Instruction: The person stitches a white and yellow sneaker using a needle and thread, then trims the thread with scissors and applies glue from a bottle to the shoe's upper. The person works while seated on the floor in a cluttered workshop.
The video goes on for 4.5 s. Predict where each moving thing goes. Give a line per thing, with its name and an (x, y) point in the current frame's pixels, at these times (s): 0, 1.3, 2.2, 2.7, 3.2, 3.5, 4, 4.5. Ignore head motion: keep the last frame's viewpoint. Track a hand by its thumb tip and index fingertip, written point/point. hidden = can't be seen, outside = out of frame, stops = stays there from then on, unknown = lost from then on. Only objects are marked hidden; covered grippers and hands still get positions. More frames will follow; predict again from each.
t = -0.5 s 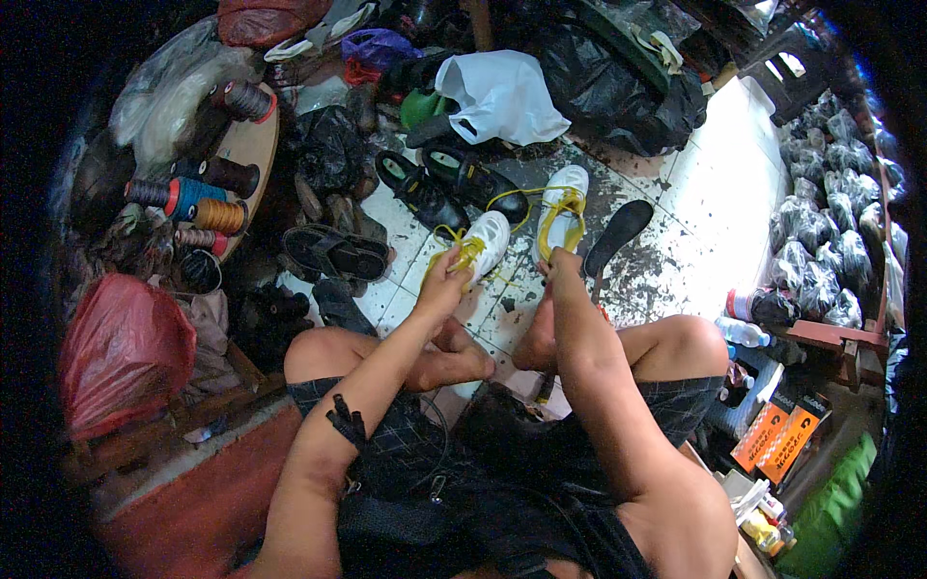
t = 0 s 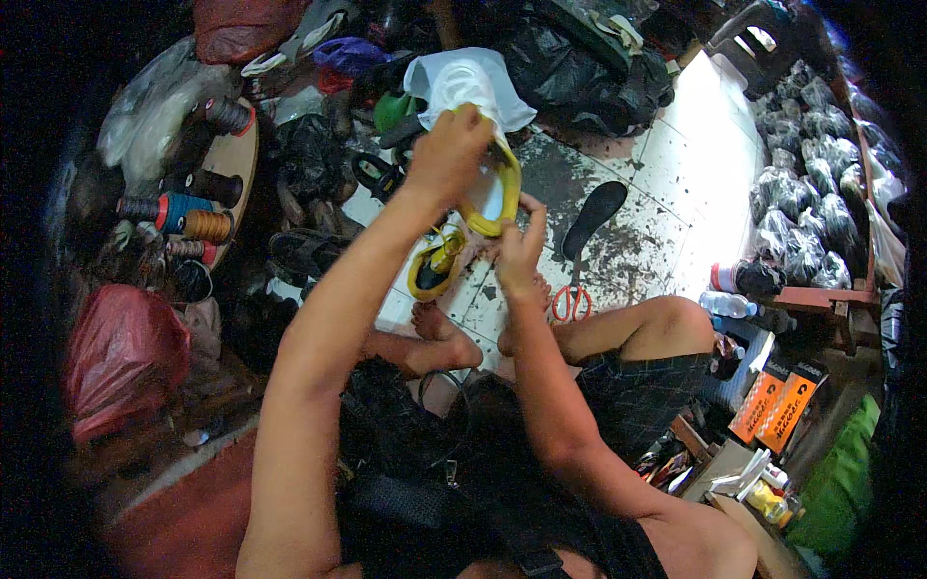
white and yellow sneaker: (478, 145) (369, 189) (356, 289) (382, 287) (442, 363) (451, 353) (478, 415) (451, 356)
black insole with pale underside: (594, 217) (540, 179) (486, 439) (518, 459) (556, 517) (566, 528) (529, 558) (512, 490)
left hand: (473, 148)/(483, 126) (322, 176)/(310, 166) (405, 409)/(368, 389) (289, 363)/(293, 296) (252, 352)/(328, 309) (258, 350)/(336, 304) (306, 376)/(374, 330) (267, 344)/(339, 310)
right hand: (513, 216)/(526, 204) (558, 189)/(562, 133) (438, 289)/(420, 262) (461, 284)/(445, 239) (455, 478)/(422, 374) (436, 463)/(415, 362) (453, 516)/(376, 396) (438, 472)/(405, 364)

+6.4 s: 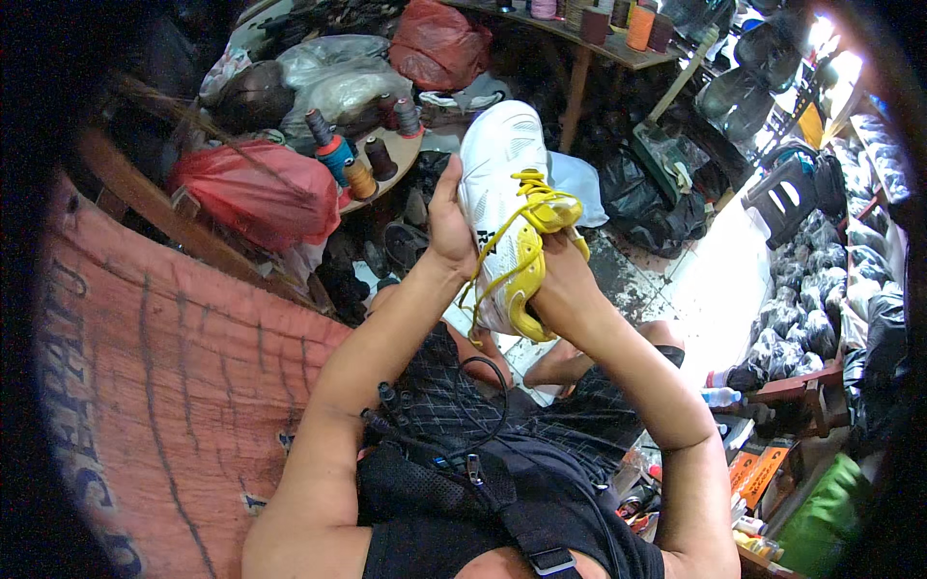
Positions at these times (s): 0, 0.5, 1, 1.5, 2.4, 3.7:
white and yellow sneaker: (514, 214) (527, 246) (516, 250) (498, 248) (558, 206) (547, 233)
left hand: (447, 153)/(510, 146) (473, 202)/(529, 192) (456, 166)/(512, 161) (442, 178)/(492, 169) (553, 211)/(556, 221) (533, 246)/(535, 239)
right hand: (510, 270)/(492, 233) (516, 300)/(517, 251) (507, 303)/(502, 252) (505, 289)/(496, 274) (569, 207)/(568, 199) (593, 256)/(611, 235)

